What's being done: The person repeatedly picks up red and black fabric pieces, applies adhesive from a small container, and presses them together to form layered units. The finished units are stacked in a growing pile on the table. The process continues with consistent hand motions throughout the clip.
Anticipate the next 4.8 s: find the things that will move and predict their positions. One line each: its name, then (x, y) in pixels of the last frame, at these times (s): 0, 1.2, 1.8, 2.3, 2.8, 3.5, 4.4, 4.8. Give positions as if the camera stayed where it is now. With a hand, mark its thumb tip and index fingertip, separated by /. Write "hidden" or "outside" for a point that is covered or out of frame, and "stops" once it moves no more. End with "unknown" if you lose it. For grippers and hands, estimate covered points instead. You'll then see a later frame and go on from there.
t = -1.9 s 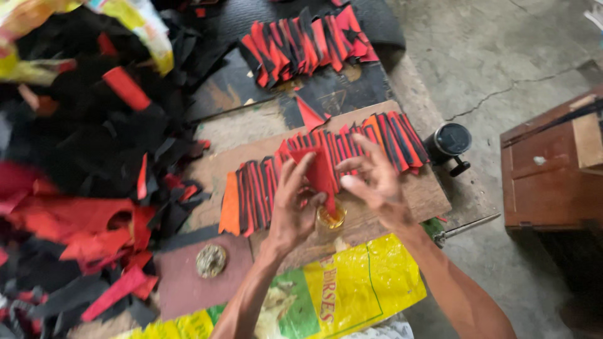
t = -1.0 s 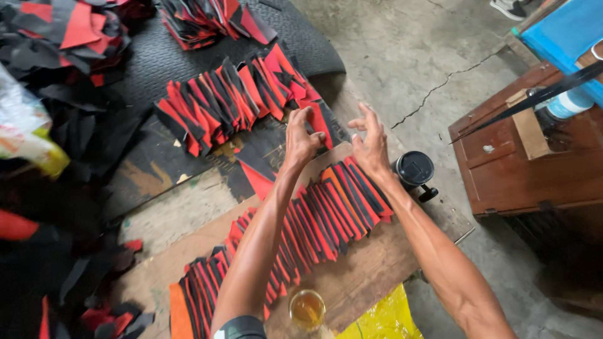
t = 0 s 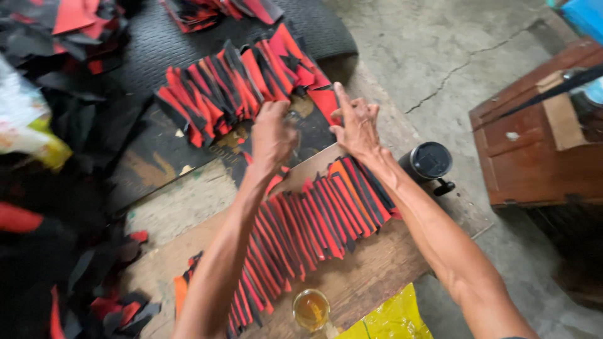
red triangular fabric piece: (324, 104) (333, 100) (341, 105) (335, 103) (325, 111) stops
black tapered fabric piece: (268, 155) (268, 155) (268, 155) (268, 155) (265, 149) (238, 134) (223, 337) outside
left hand: (290, 121)/(289, 106) (253, 158)/(244, 133) (252, 164)/(245, 137) (253, 154)/(240, 132) (268, 152)/(246, 142) (250, 146)/(219, 135) outside/(221, 320) outside/(238, 338)
right hand: (332, 130)/(339, 86) (341, 112)/(369, 67) (355, 117)/(370, 76) (349, 111)/(337, 69) (352, 106)/(336, 82) (344, 266)/(324, 247) (340, 317)/(314, 315) (331, 311)/(306, 311)

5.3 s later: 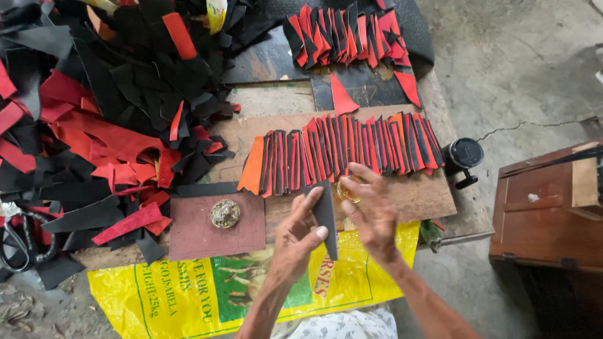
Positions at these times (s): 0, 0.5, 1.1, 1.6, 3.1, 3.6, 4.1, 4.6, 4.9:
black tapered fabric piece: (324, 213) (328, 214) (325, 205) (325, 206) (309, 191) (321, 206) (328, 199) (341, 136) (402, 94)
left hand: (326, 232)/(320, 190) (330, 235)/(326, 192) (326, 226)/(320, 183) (326, 228)/(321, 184) (319, 214)/(295, 168) (322, 232)/(313, 182) (335, 224)/(321, 177) (351, 148)/(335, 116) (400, 96)/(399, 79)
right hand: (347, 203)/(344, 184) (343, 205)/(337, 181) (349, 220)/(338, 204) (341, 217)/(337, 192) (340, 236)/(332, 218) (357, 216)/(348, 185) (355, 219)/(341, 193) (393, 177)/(385, 159) (446, 155)/(449, 136)

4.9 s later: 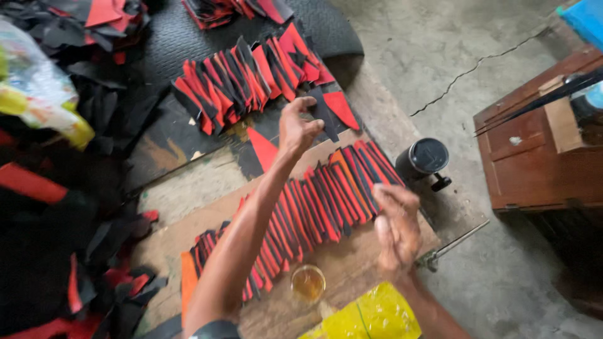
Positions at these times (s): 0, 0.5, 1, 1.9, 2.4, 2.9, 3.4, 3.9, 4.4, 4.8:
black tapered fabric piece: (322, 113) (336, 109) (326, 102) stops
red triangular fabric piece: (263, 150) (263, 150) (263, 150) (249, 235) (233, 330) outside outside outside outside outside
left hand: (319, 122)/(312, 101) (334, 115)/(327, 98) (280, 126)/(261, 123) (237, 241)/(231, 241) outside/(208, 333) outside outside outside outside outside
right hand: (383, 219)/(377, 193) (381, 225)/(378, 202) (372, 243)/(360, 228) (325, 312)/(303, 306) (322, 313)/(301, 306) (322, 311)/(300, 313) outside outside/(273, 327) outside outside

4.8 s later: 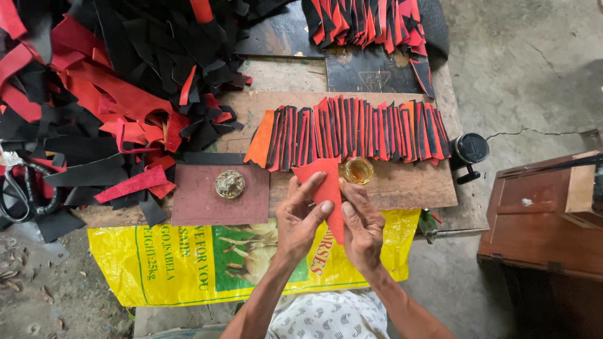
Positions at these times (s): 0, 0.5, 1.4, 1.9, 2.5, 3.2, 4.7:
red triangular fabric piece: (325, 188) (321, 185) (306, 175) (302, 168) (308, 166) (306, 169) (332, 155)
left hand: (332, 204)/(324, 174) (329, 201)/(317, 171) (321, 197)/(298, 158) (317, 190)/(290, 153) (320, 188)/(294, 153) (311, 188)/(297, 154) (333, 176)/(321, 141)
right hand: (346, 204)/(341, 181) (345, 210)/(339, 188) (342, 222)/(335, 201) (336, 226)/(334, 207) (356, 217)/(349, 200) (347, 237)/(334, 221) (351, 226)/(348, 198)

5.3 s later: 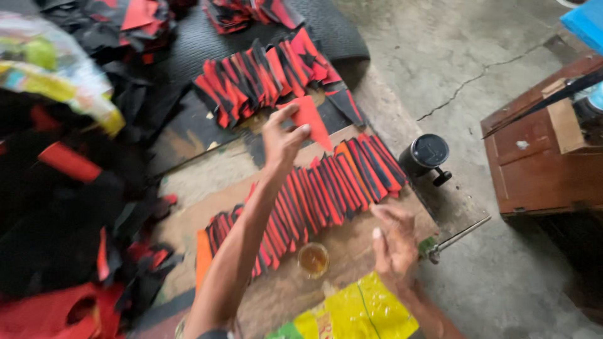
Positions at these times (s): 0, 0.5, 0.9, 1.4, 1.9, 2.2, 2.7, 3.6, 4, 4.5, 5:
red triangular fabric piece: (310, 119) (343, 105) (334, 106) stops
long black fabric strip: (206, 102) (206, 102) (206, 102) (213, 94) (214, 112) (165, 165) (253, 333) outside (261, 334) outside outside
left hand: (307, 128)/(297, 107) (339, 112)/(331, 96) (335, 111)/(331, 94) (228, 106)/(219, 103) (190, 105)/(184, 100) (154, 199)/(147, 193) outside outside outside outside/(243, 338) outside/(232, 330)
right hand: (379, 231)/(376, 210) (371, 227)/(371, 207) (376, 228)/(375, 209) (379, 234)/(378, 213) (372, 236)/(370, 216) (348, 247)/(330, 238) (329, 277)/(306, 272) (325, 281)/(305, 280) (324, 279)/(304, 278) (321, 288)/(302, 286) (329, 294)/(309, 299)

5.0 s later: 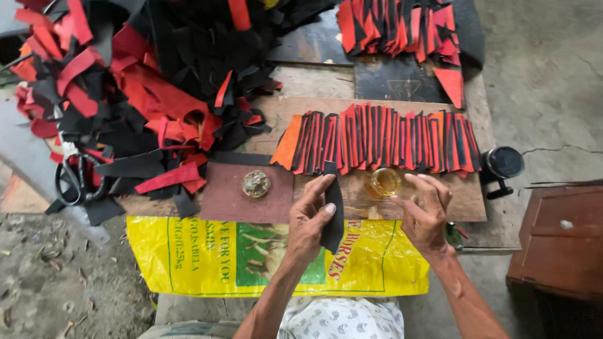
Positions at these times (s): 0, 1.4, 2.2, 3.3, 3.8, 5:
long black fabric strip: (333, 209) (361, 217) (350, 204) (350, 189) (350, 188) (341, 180)
left hand: (335, 210)/(333, 180) (364, 221)/(361, 179) (356, 205)/(344, 163) (363, 214)/(345, 163) (361, 213)/(343, 161) (353, 207)/(337, 162)
right hand: (411, 201)/(394, 195) (380, 210)/(375, 186) (374, 224)/(369, 205) (381, 227)/(370, 196) (373, 223)/(368, 195) (412, 189)/(395, 184)

